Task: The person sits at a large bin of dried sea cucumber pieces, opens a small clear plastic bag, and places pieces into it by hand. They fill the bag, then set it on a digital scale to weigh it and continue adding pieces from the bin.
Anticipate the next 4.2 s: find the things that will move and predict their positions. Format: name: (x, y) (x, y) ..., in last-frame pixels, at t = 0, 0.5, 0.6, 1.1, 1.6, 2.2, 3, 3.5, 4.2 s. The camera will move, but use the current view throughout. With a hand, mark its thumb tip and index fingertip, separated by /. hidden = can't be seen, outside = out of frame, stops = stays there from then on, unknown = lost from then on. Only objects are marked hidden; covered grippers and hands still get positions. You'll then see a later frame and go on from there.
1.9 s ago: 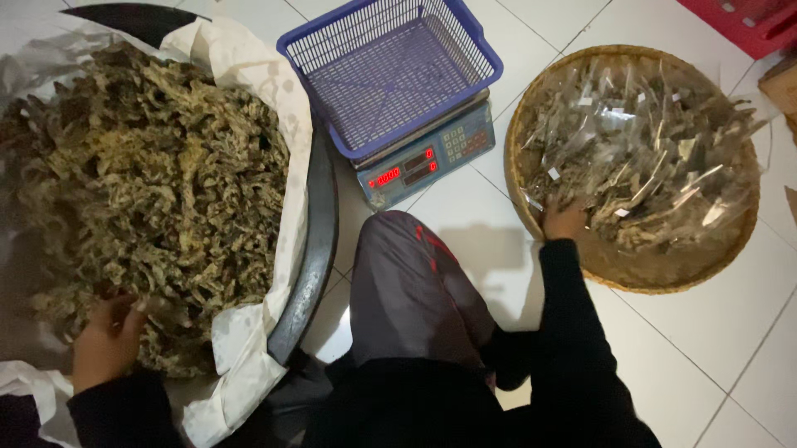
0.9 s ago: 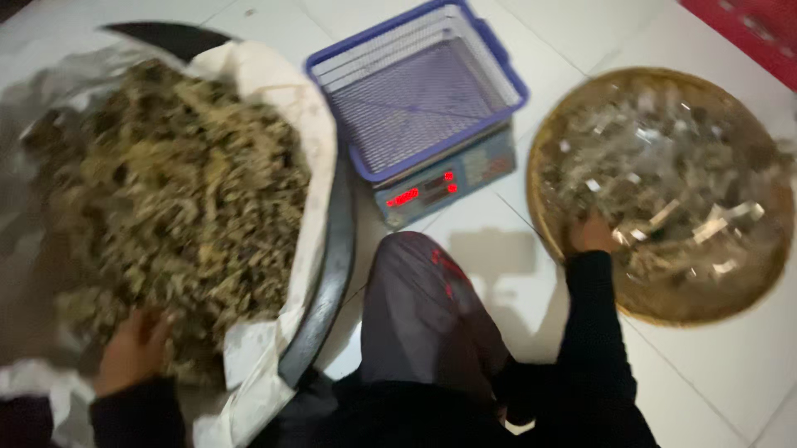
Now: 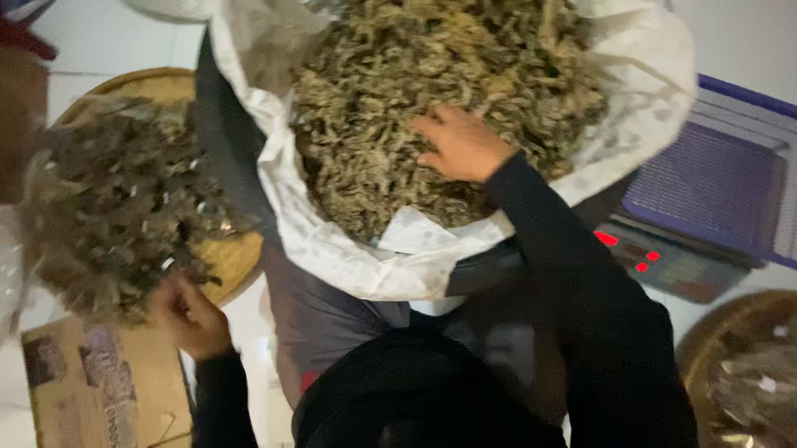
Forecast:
small bunch of dried sea cucumber pieces: hidden hidden (417, 142) (420, 105) (403, 111) (422, 106) (405, 105) (414, 109) (409, 111)
left hand: (194, 282)/(188, 281) (282, 352)/(254, 335) (278, 346)/(251, 339) (248, 252)/(232, 244) (390, 103)/(399, 96) (399, 109)/(401, 98) (404, 108)/(402, 107) (398, 107)/(398, 103) (389, 101)/(389, 90)
right hand: (422, 159)/(416, 125) (407, 176)/(398, 151) (413, 157)/(411, 135) (445, 86)/(445, 96) (415, 109)/(418, 97) (449, 75)/(437, 76) (413, 110)/(416, 95) (427, 94)/(420, 97) (496, 59)/(513, 45)

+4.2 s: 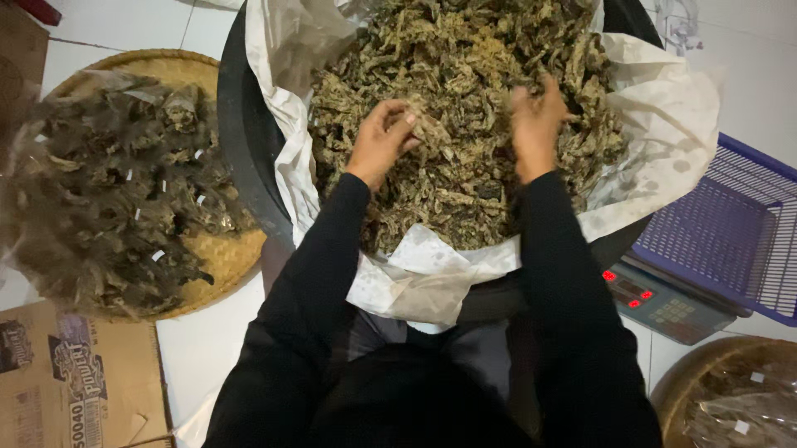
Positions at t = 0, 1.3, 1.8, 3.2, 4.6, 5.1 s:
tangled clump of dried sea cucumber pieces: hidden hidden (357, 108) (429, 118) (421, 120) (414, 121)
left hand: (408, 115)/(408, 104) (329, 261)/(330, 235) (284, 226)/(281, 203) (432, 148)/(415, 116) (406, 123)/(406, 117) (389, 113)/(403, 105)
right hand: (518, 88)/(535, 76) (401, 124)/(405, 96) (368, 123)/(373, 99) (436, 129)/(447, 114) (433, 151)/(446, 132) (449, 135)/(460, 131)

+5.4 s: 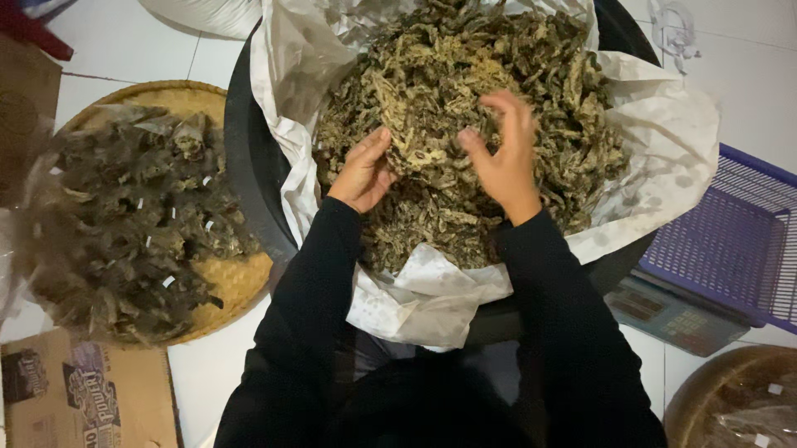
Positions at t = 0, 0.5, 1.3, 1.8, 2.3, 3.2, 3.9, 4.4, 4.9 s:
tangled clump of dried sea cucumber pieces: (417, 139) (420, 131) (434, 138) (434, 136) (423, 138) (434, 145) (446, 153) (439, 141) (436, 138)
left hand: (388, 132)/(402, 126) (405, 143)/(411, 136) (431, 163)/(414, 134) (434, 164)/(409, 135) (422, 163)/(401, 137) (428, 171)/(419, 136) (432, 178)/(431, 142) (433, 157)/(423, 129) (429, 158)/(418, 131)
right hand: (462, 134)/(481, 104) (422, 184)/(439, 160) (448, 145)/(455, 126) (443, 146)/(451, 129) (492, 115)/(486, 108) (459, 145)/(472, 106) (473, 140)/(471, 129) (446, 154)/(454, 131) (438, 150)/(446, 155)

